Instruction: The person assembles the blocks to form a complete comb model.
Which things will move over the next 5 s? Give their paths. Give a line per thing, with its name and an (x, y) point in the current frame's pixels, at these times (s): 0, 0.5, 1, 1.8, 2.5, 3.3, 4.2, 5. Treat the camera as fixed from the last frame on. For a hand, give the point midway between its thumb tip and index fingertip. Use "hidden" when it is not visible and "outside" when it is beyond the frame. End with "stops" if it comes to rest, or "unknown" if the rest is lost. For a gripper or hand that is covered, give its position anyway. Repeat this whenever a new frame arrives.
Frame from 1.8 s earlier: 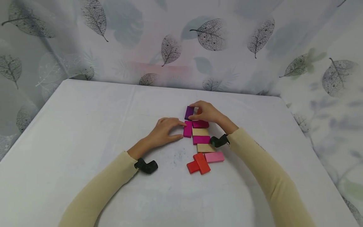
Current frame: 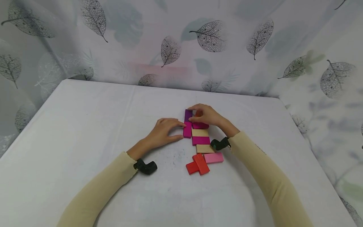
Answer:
left hand: (185, 132) (186, 132) (186, 131) (186, 124) (189, 123) stops
right hand: (190, 115) (191, 114) (191, 114) (191, 114) (191, 115) (194, 115) (199, 114) (199, 114)

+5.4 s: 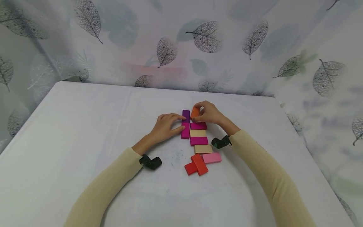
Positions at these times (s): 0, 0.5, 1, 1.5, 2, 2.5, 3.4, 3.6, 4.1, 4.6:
orange block: (195, 112) (196, 110) (196, 108) (196, 106) (194, 104) (193, 104) (188, 104) stops
right hand: (195, 113) (196, 111) (197, 109) (196, 106) (195, 104) (193, 104) (188, 104) stops

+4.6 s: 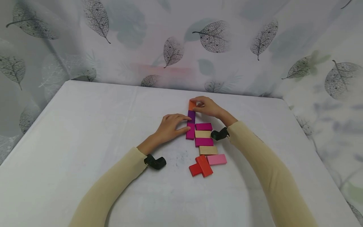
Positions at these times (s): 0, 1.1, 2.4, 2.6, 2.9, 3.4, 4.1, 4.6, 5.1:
right hand: (194, 105) (193, 105) (197, 104) (200, 104) (202, 109) (202, 116) (203, 126) (204, 124) (204, 122)

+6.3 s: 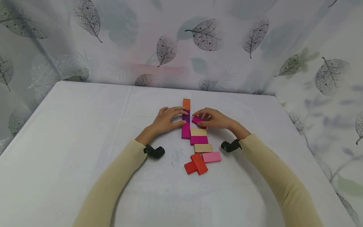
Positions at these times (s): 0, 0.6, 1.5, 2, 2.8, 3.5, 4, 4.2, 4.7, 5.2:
magenta block: (200, 122) (201, 121) (201, 121) (202, 121) (203, 120) (203, 120) (201, 121) (200, 123) (198, 128) (198, 134)
right hand: (198, 120) (201, 121) (204, 121) (205, 121) (206, 121) (206, 120) (204, 122) (203, 125) (202, 129) (202, 134)

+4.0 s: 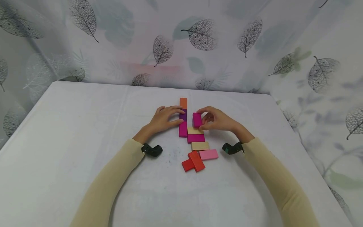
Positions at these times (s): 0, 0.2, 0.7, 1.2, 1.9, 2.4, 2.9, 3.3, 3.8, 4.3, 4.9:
magenta block: (197, 120) (196, 122) (195, 127) (195, 132) (194, 136) (191, 139) (188, 142) (187, 143) (185, 144) stops
right hand: (200, 121) (200, 123) (199, 128) (199, 132) (198, 136) (194, 139) (191, 143) (189, 144) (187, 145) stops

